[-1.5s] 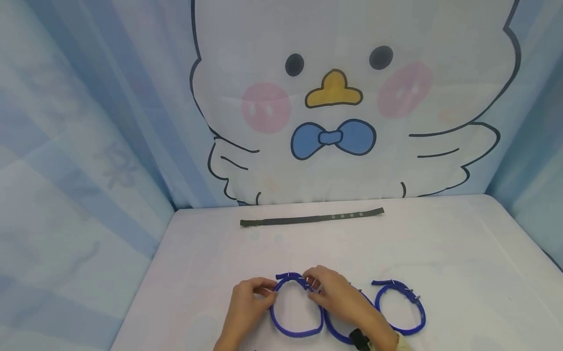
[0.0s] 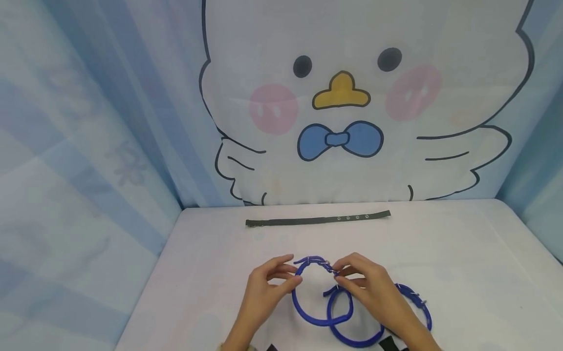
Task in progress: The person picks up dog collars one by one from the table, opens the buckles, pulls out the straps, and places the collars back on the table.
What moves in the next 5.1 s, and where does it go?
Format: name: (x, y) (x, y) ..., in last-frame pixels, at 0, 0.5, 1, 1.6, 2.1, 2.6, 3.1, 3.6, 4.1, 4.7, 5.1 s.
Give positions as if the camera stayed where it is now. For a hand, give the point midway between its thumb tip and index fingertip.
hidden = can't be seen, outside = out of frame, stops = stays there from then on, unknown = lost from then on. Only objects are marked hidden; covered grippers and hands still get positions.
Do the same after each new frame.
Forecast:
blue dog collar: (321, 323) (326, 322) (333, 325) (336, 331) (340, 330) (339, 330) (339, 330) (338, 326) (331, 310) (326, 318) (324, 313)
left hand: (300, 263) (310, 264) (319, 268) (321, 273) (322, 272) (322, 269) (322, 273) (322, 271) (328, 264) (329, 276) (327, 274)
right hand: (333, 272) (335, 266) (328, 263) (332, 262) (334, 257) (335, 256) (335, 255) (336, 252) (331, 256) (329, 258) (330, 264)

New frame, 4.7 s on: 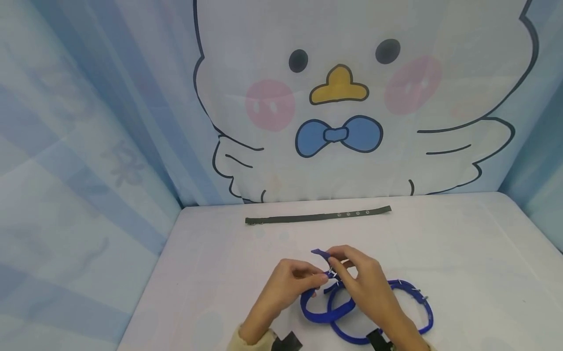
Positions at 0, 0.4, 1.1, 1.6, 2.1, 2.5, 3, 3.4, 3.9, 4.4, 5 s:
blue dog collar: (325, 317) (324, 311) (319, 306) (319, 305) (321, 308) (321, 306) (319, 301) (324, 312) stops
left hand: (328, 274) (327, 272) (325, 273) (326, 271) (330, 274) (328, 273) (325, 271) (321, 266) (316, 262) (315, 262) (305, 257)
right hand: (328, 256) (330, 262) (334, 260) (334, 258) (333, 259) (333, 259) (331, 259) (330, 259) (339, 264) (341, 267) (346, 267)

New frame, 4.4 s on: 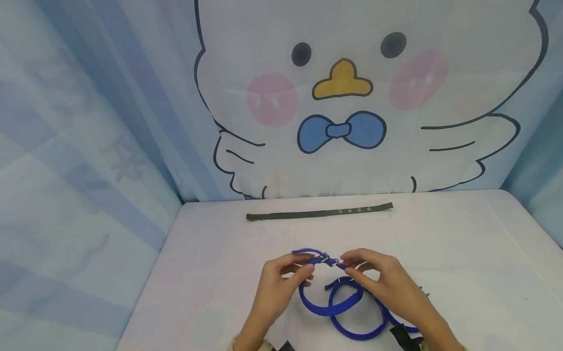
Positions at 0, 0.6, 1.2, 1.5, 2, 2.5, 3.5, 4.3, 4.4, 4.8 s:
blue dog collar: (328, 311) (327, 309) (324, 306) (324, 306) (324, 303) (331, 292) (346, 306) (327, 292) (339, 295) (353, 293)
left hand: (317, 259) (307, 254) (301, 249) (300, 248) (292, 245) (290, 249) (288, 246) stops
right hand: (343, 264) (348, 264) (353, 266) (352, 268) (358, 266) (372, 256) (379, 238) (306, 265) (305, 273) (308, 276)

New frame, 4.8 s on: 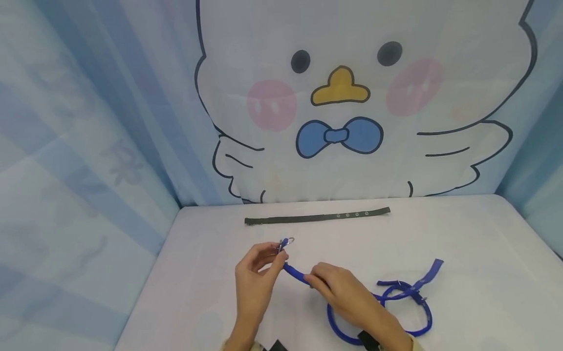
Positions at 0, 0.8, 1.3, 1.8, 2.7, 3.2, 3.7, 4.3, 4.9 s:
blue dog collar: (352, 296) (328, 287) (335, 283) (326, 270) (317, 257) (316, 253) (320, 242) (320, 233) (319, 230)
left hand: (284, 247) (262, 241) (247, 235) (237, 235) (227, 237) (230, 239) (236, 233) (246, 226) (249, 224)
right hand: (307, 280) (318, 285) (336, 286) (364, 282) (396, 265) (394, 253) (394, 236) (390, 221) (388, 218)

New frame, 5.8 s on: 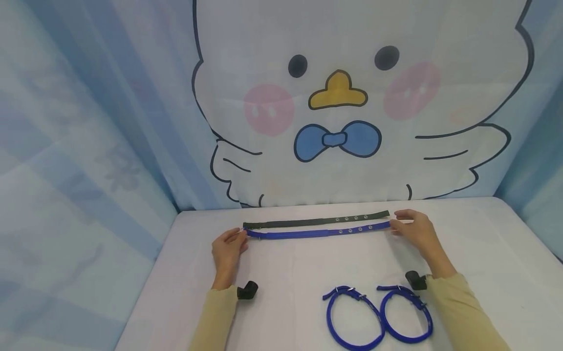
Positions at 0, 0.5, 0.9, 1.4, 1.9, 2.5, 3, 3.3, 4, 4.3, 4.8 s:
blue dog collar: (356, 347) (356, 347) (356, 347) (356, 347) (356, 347) (356, 347) (356, 348) (356, 348) (355, 344) (349, 338) (341, 328)
left hand: (245, 229) (238, 234) (253, 241) (272, 252) (297, 266) (323, 287) (333, 299) (333, 302) (331, 292) (330, 282) (323, 274)
right hand: (393, 217) (391, 223) (383, 239) (376, 252) (367, 269) (361, 291) (362, 300) (363, 300) (361, 290) (355, 285) (349, 280)

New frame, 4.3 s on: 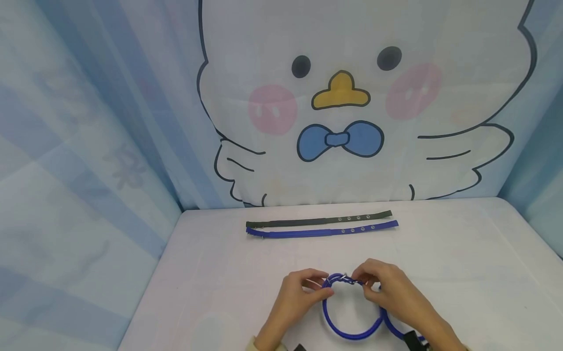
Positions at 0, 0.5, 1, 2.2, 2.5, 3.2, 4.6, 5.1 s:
blue dog collar: (352, 336) (343, 326) (338, 326) (335, 330) (334, 328) (341, 333) (344, 336) (335, 324)
right hand: (358, 283) (351, 278) (330, 272) (330, 270) (326, 276) (330, 262) stops

